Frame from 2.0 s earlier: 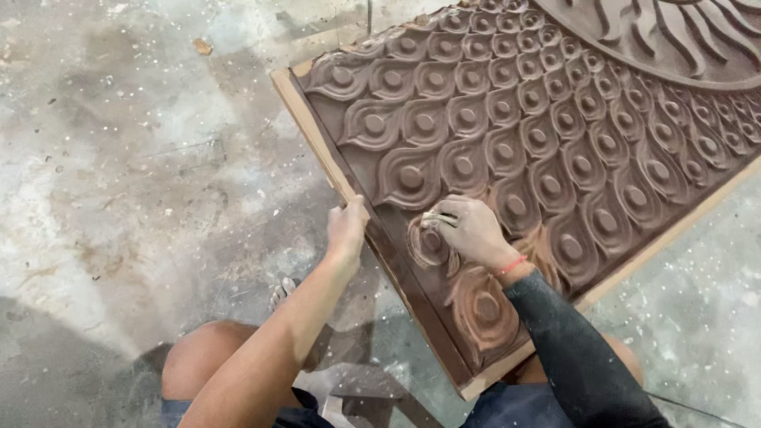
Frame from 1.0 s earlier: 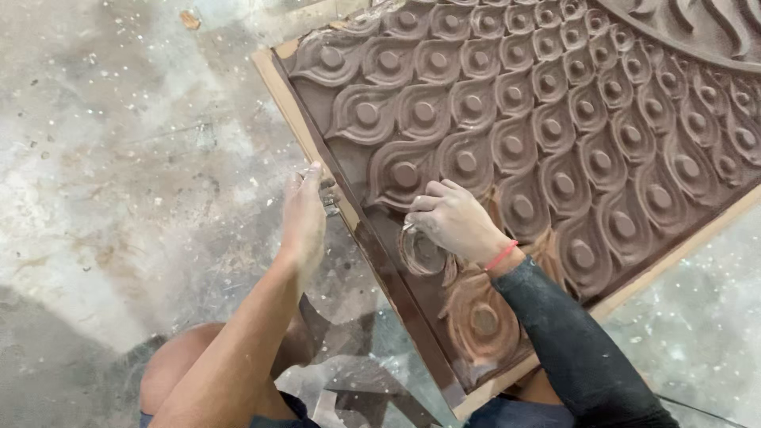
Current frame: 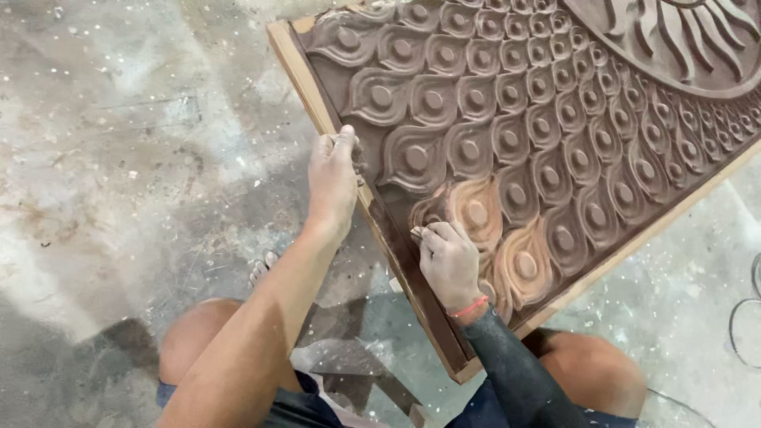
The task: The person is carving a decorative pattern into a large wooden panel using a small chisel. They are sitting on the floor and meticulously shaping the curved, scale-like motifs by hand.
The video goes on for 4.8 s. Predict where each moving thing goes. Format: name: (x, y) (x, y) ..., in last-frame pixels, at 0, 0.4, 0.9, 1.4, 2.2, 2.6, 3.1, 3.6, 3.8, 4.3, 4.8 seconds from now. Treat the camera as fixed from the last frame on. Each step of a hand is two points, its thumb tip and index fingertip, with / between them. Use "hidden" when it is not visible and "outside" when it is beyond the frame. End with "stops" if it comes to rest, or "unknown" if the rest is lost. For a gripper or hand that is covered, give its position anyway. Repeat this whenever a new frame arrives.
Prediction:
small folded piece of sandpaper: (417, 233) (423, 233) (433, 247) (453, 246) (459, 232) (461, 242) (456, 258) (448, 242) (457, 255) (455, 270) (455, 258)
left hand: (345, 127)/(353, 146) (364, 124)/(378, 149) (386, 109)/(402, 135) (399, 120)/(413, 152) (412, 121)/(421, 156) (416, 124)/(419, 157) (392, 120)/(398, 150) (313, 104)/(331, 120) (324, 103)/(342, 121) (336, 108)/(351, 129) (354, 123)/(364, 148)
right hand: (426, 241)/(419, 235) (429, 238)/(423, 231) (445, 251)/(441, 247) (458, 257)/(451, 249) (467, 236)/(461, 229) (450, 213)/(456, 210) (445, 225)/(457, 225) (445, 214)/(454, 213) (441, 222)/(447, 217) (439, 243)/(443, 236) (433, 242)/(440, 238)

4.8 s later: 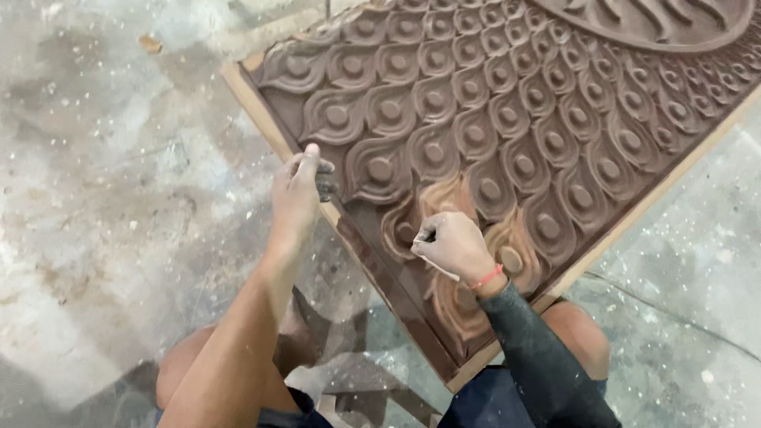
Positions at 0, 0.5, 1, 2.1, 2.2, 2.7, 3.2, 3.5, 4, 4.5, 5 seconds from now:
small folded piece of sandpaper: (438, 264) (402, 234) (417, 269) (418, 203) (419, 204) (403, 219) (398, 222) (394, 231) (383, 222) (388, 225) (398, 214)
left hand: (312, 151)/(329, 171) (318, 149)/(334, 173) (325, 150)/(341, 174) (342, 158)/(350, 183) (339, 155)/(347, 180) (342, 159)/(348, 184) (346, 162)/(348, 185) (350, 163)/(352, 187) (345, 166)/(347, 188) (350, 168)/(347, 189) (353, 174)/(345, 193)
right hand: (413, 252)/(421, 246) (400, 232)/(403, 229) (400, 232)/(408, 232) (415, 206)/(416, 199) (417, 207)/(412, 200) (421, 225)/(414, 223) (421, 220)/(401, 215) (412, 227)/(386, 217) (406, 222)/(386, 219) (403, 228)/(381, 218) (407, 220)/(401, 216)

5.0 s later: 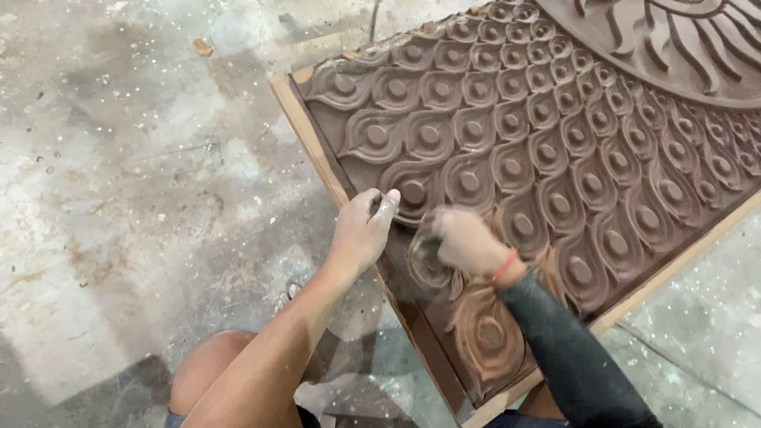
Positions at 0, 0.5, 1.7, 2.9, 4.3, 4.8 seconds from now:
small folded piece of sandpaper: (428, 239) (421, 252) (414, 265) (421, 255) (453, 273) (440, 286)
left hand: (392, 196)/(381, 214) (391, 191)/(386, 211) (402, 200)/(389, 218) (407, 206)/(392, 219) (413, 209)/(396, 219) (416, 210)/(399, 219)
right hand: (436, 246)/(430, 242) (439, 268)/(419, 255) (437, 280)/(413, 267) (407, 260)/(414, 251) (453, 280)/(457, 268) (444, 296)/(446, 286)

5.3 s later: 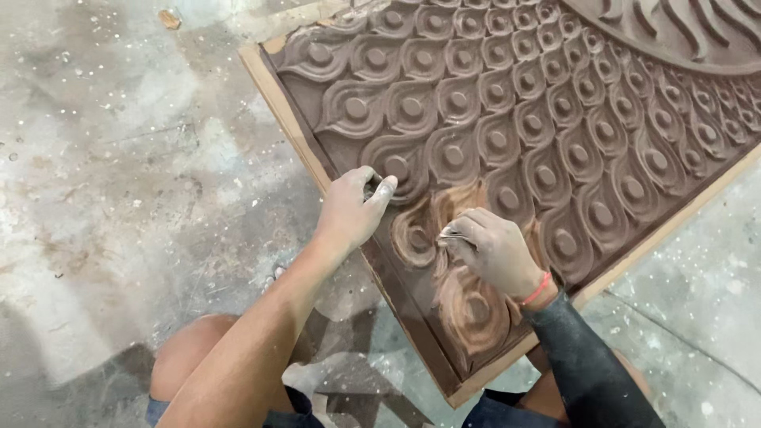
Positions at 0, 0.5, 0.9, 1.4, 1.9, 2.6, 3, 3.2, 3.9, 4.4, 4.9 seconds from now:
small folded piece of sandpaper: (448, 237) (402, 254) (403, 231) (454, 191) (434, 219) (434, 205) (428, 200) (432, 204) (422, 214) (422, 211) (414, 215)
left hand: (393, 178)/(376, 187) (403, 179)/(384, 187) (399, 173)/(381, 182) (391, 173)/(375, 182) (411, 190)/(401, 197) (425, 117)/(423, 128) (391, 132)/(396, 136) (349, 147)/(349, 151) (356, 148)/(348, 153) (350, 143)/(343, 154) (350, 143)/(343, 155)
right hand: (445, 242)/(451, 232) (409, 264)/(405, 259) (402, 241)/(395, 232) (450, 193)/(451, 188) (425, 219)/(432, 214) (424, 212)/(434, 205) (426, 204)/(430, 198) (425, 207)/(428, 197) (427, 212)/(420, 205) stops

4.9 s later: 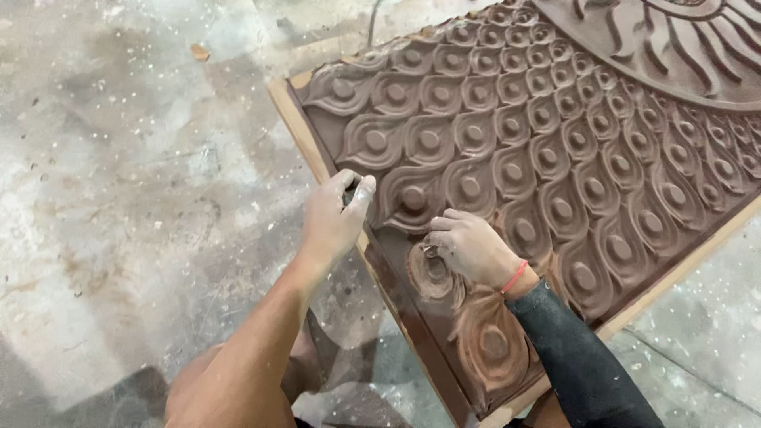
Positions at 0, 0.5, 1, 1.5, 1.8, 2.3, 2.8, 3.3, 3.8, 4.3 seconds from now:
small folded piece of sandpaper: (429, 248) (445, 226) (439, 228) (431, 236) (432, 244) (463, 228) (453, 242) (455, 231) (451, 247) (450, 235)
left hand: (371, 180)/(363, 190) (381, 189)/(370, 199) (386, 189)/(377, 199) (394, 193)/(383, 200) (398, 196)/(387, 203) (397, 189)/(387, 196) (402, 193)/(391, 199) (410, 199)/(400, 202) (413, 206)/(400, 210) (412, 208)/(396, 212)
right hand: (442, 247)/(433, 240) (451, 237)/(442, 236) (447, 230)/(440, 227) (450, 234)/(442, 228) (445, 238)/(439, 231) (456, 219)/(466, 216) (441, 230)/(454, 230) (440, 223)/(451, 226) (438, 233)/(452, 235) (445, 237)/(450, 235)

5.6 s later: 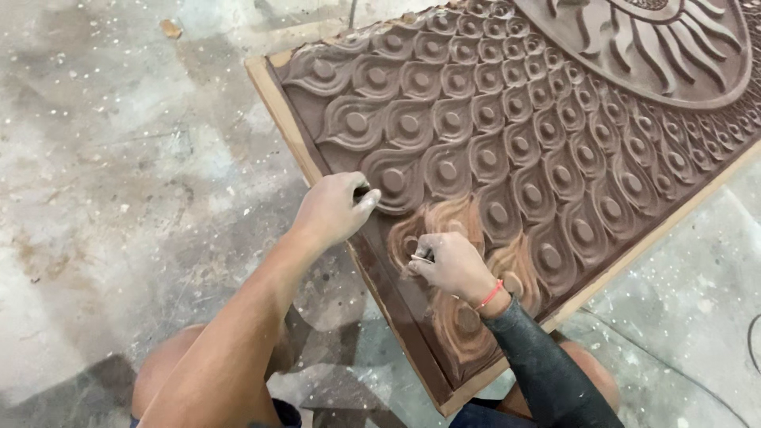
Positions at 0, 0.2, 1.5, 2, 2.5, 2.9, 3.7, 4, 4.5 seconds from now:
small folded piece of sandpaper: (422, 258) (428, 256) (420, 258) (411, 238) (438, 221) (418, 232) (414, 233) (428, 232) (413, 232)
left hand: (378, 195)/(364, 194) (375, 195)/(362, 193) (386, 188)/(370, 187) (387, 189)/(371, 191) (386, 187)/(368, 190) (387, 182)/(365, 195) (393, 188)/(371, 198) (394, 191)/(373, 199) (394, 195)/(373, 202)
right hand: (415, 259)/(424, 254) (416, 264)/(430, 259) (412, 259)/(423, 260) (402, 238)/(414, 239) (425, 224)/(432, 219) (432, 248)/(418, 232) (423, 240)/(418, 234) (423, 238)/(421, 232) (423, 233)/(415, 227)

